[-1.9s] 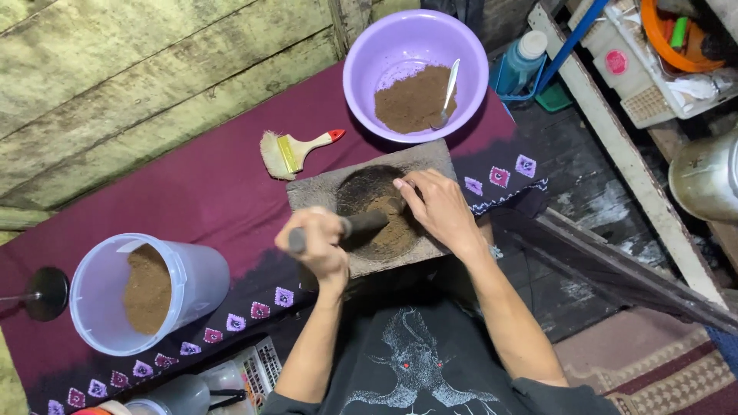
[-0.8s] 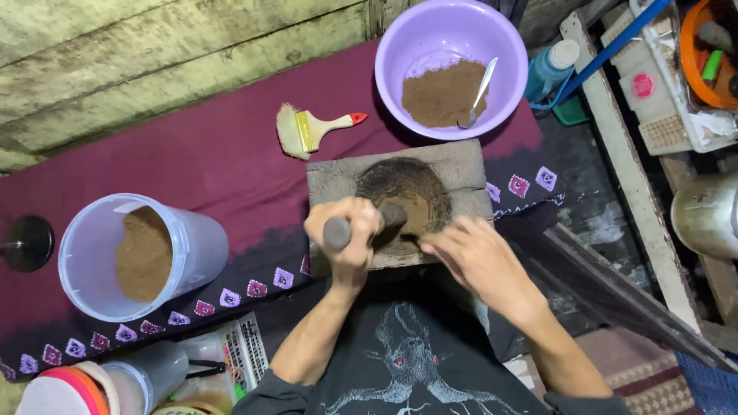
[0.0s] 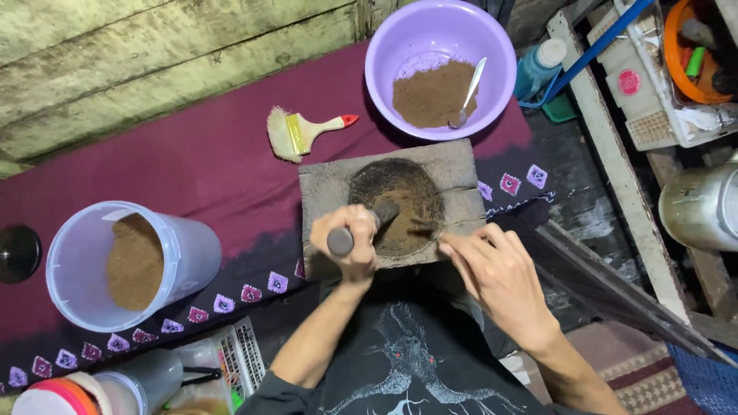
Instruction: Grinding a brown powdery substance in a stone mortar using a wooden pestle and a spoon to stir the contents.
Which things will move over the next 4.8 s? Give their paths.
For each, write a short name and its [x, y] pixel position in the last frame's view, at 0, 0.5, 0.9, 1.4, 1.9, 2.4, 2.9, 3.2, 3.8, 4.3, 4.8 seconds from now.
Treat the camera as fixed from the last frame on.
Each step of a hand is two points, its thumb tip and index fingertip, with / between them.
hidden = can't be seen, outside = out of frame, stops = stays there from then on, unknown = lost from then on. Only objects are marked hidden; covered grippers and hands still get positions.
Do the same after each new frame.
dark wooden pestle: [370, 224] [369, 236] [371, 224] [382, 239] [375, 227] [367, 237] [363, 220] [366, 240] [373, 219] [380, 225] [381, 218]
dark metal spoon: [438, 235] [448, 184] [442, 214] [454, 191] [445, 231] [452, 197] [439, 183] [424, 203] [444, 176] [449, 198] [422, 238]
left hand: [371, 210]/[366, 246] [374, 226]/[364, 261] [373, 211]/[369, 244] [401, 234]/[386, 263] [380, 213]/[372, 247] [370, 228]/[358, 263] [362, 205]/[355, 245] [366, 236]/[363, 274] [390, 210]/[372, 243] [388, 209]/[380, 243] [384, 207]/[376, 236]
right hand: [447, 250]/[441, 243] [461, 182]/[458, 181] [452, 227]/[446, 224] [477, 187]/[470, 188] [458, 239]/[450, 235] [466, 191]/[467, 199] [450, 188]/[445, 186] [433, 207]/[426, 206] [460, 176]/[456, 173] [455, 200]/[454, 198] [421, 249]/[426, 241]

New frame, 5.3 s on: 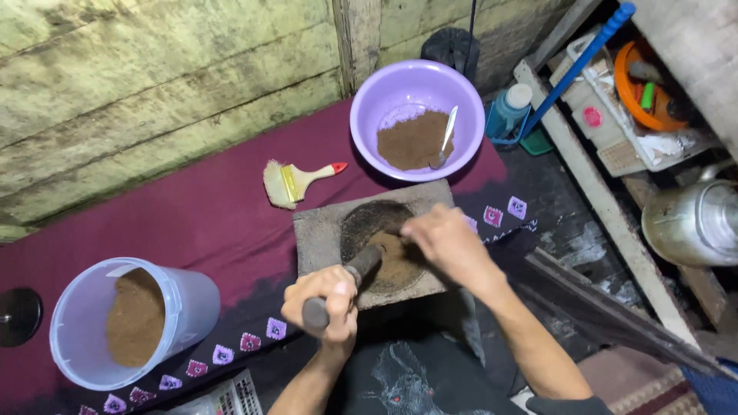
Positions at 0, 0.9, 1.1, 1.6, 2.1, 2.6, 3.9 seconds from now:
dark wooden pestle: [349, 278] [363, 267] [356, 271] [352, 274] [343, 270] [351, 272] [337, 274]
dark metal spoon: [401, 231] [421, 221] [403, 245] [408, 245] [402, 255] [416, 236] [399, 254]
left hand: [343, 283]/[340, 312] [369, 264]/[362, 293] [348, 280]/[347, 308] [359, 277]/[338, 311] [341, 267]/[337, 302] [364, 274]/[349, 304] [338, 279]/[326, 315]
right hand: [403, 233]/[404, 233] [428, 217]/[425, 213] [408, 262]/[404, 248] [412, 246]/[411, 242] [409, 265]/[408, 263] [430, 231]/[424, 233] [401, 250]/[405, 250]

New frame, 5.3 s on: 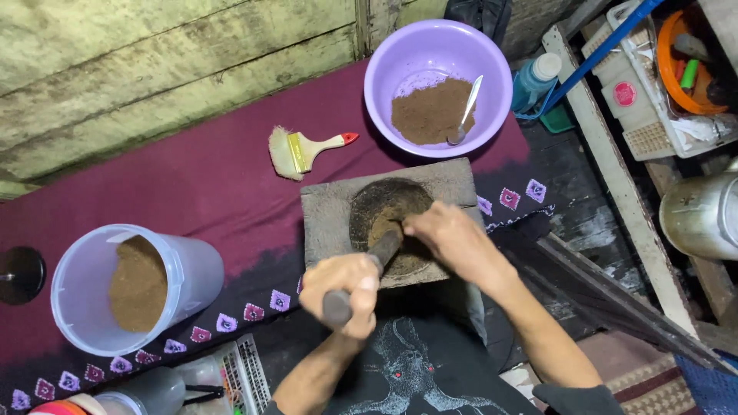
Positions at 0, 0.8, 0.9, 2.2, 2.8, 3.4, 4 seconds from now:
dark wooden pestle: [370, 263] [367, 251] [361, 256] [361, 253] [362, 255] [349, 256] [360, 266]
dark metal spoon: [402, 224] [439, 209] [418, 218] [407, 205] [424, 219] [403, 236] [410, 236]
left hand: [378, 273]/[369, 305] [374, 244]/[362, 280] [369, 248]/[360, 288] [375, 246]/[358, 277] [373, 245]/[361, 280] [363, 256]/[346, 293] [344, 280]/[343, 313]
right hand: [414, 229]/[411, 234] [449, 212]/[447, 211] [429, 223]/[427, 224] [412, 204]/[417, 209] [427, 222]/[434, 227] [411, 235]/[420, 243] [413, 244]/[412, 238]

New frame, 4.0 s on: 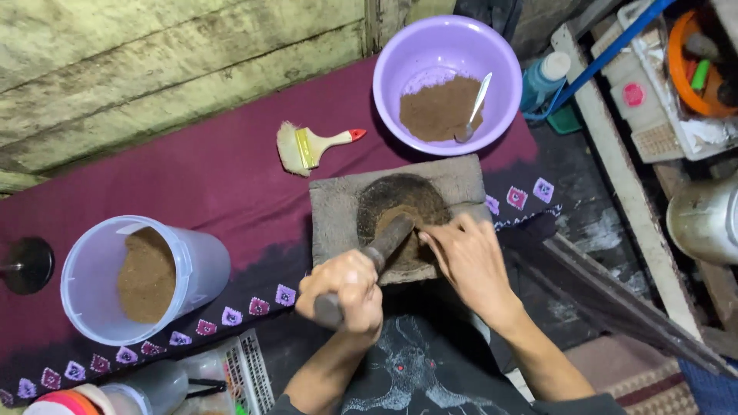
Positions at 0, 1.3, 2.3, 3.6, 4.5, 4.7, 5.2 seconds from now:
dark wooden pestle: [371, 258] [365, 249] [363, 248] [425, 233] [373, 240] [356, 251] [373, 237]
dark metal spoon: [419, 231] [415, 235] [444, 230] [456, 231] [449, 218] [407, 235] [421, 226]
left hand: [356, 272]/[354, 305] [376, 262]/[356, 290] [323, 234]/[317, 263] [401, 211]/[399, 222] [374, 230]/[365, 265] [349, 272]/[348, 295] [376, 257]/[366, 284]
right hand: [422, 238]/[421, 233] [424, 233]/[430, 238] [442, 226]/[443, 225] [461, 209]/[459, 218] [454, 211]/[455, 214] [409, 248]/[412, 240] [424, 233]/[424, 222]

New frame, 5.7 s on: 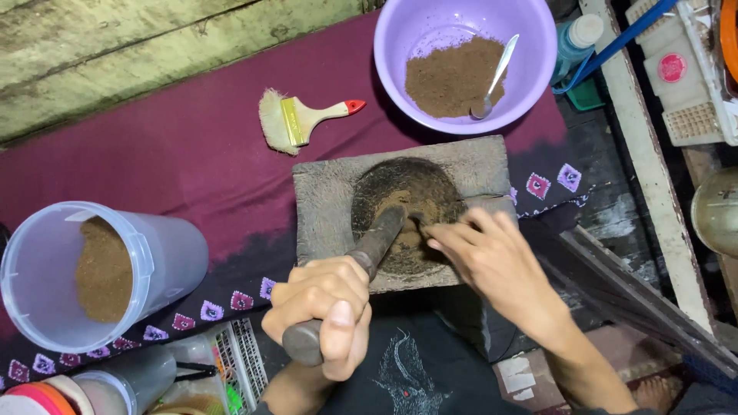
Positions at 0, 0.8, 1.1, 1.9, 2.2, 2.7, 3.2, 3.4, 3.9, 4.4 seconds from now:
dark wooden pestle: [357, 267] [369, 257] [365, 257] [355, 276] [364, 248] [367, 246] [371, 257] [338, 253] [302, 240] [297, 239]
dark metal spoon: [423, 228] [437, 201] [462, 256] [420, 222] [436, 274] [440, 259] [443, 235] [459, 228] [440, 219] [438, 214]
left hand: [349, 304]/[343, 325] [388, 281]/[355, 306] [369, 256]/[356, 287] [353, 320]/[352, 344] [367, 256]/[362, 265] [364, 256]/[340, 279] [389, 266]/[374, 295] [312, 273]/[310, 298] [238, 242]/[241, 272] [244, 239]/[253, 270]
right hand: [432, 250]/[427, 228] [457, 204]/[439, 204] [468, 278]/[464, 255] [428, 244]/[426, 228] [446, 289]/[452, 284] [452, 276]/[447, 259] [443, 234]/[450, 239] [469, 234]/[476, 238] [448, 225]/[454, 229] [440, 217]/[458, 215]

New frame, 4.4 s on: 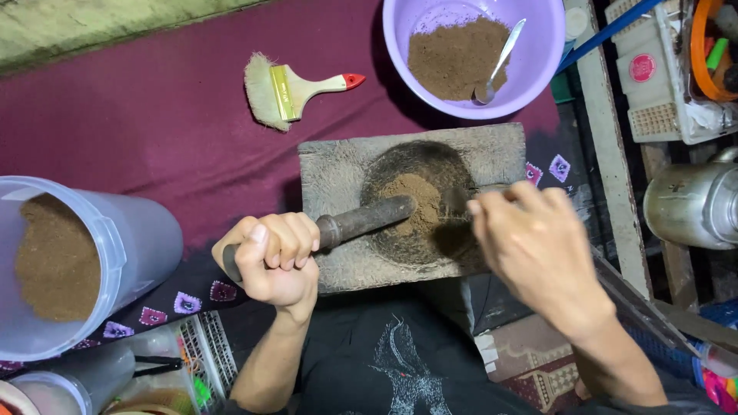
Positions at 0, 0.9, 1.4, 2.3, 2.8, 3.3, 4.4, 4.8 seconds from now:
dark wooden pestle: [325, 232] [331, 223] [334, 219] [337, 219] [339, 219] [340, 217] [402, 251] [418, 270]
dark metal spoon: [466, 205] [487, 234] [471, 217] [455, 219] [434, 230] [433, 242] [514, 204] [432, 218]
left hand: [265, 231]/[273, 267] [261, 225]/[275, 260] [265, 222]/[277, 255] [264, 217]/[277, 252] [264, 215]/[281, 251] [268, 210]/[280, 246] [400, 298]/[363, 290] [417, 309]/[406, 340]
right hand: [470, 209]/[485, 206] [517, 220]/[509, 232] [473, 195]/[481, 223] [453, 206]/[464, 240] [433, 231]/[443, 254] [448, 231]/[440, 262] [550, 208]/[525, 201] [446, 244]/[439, 217]

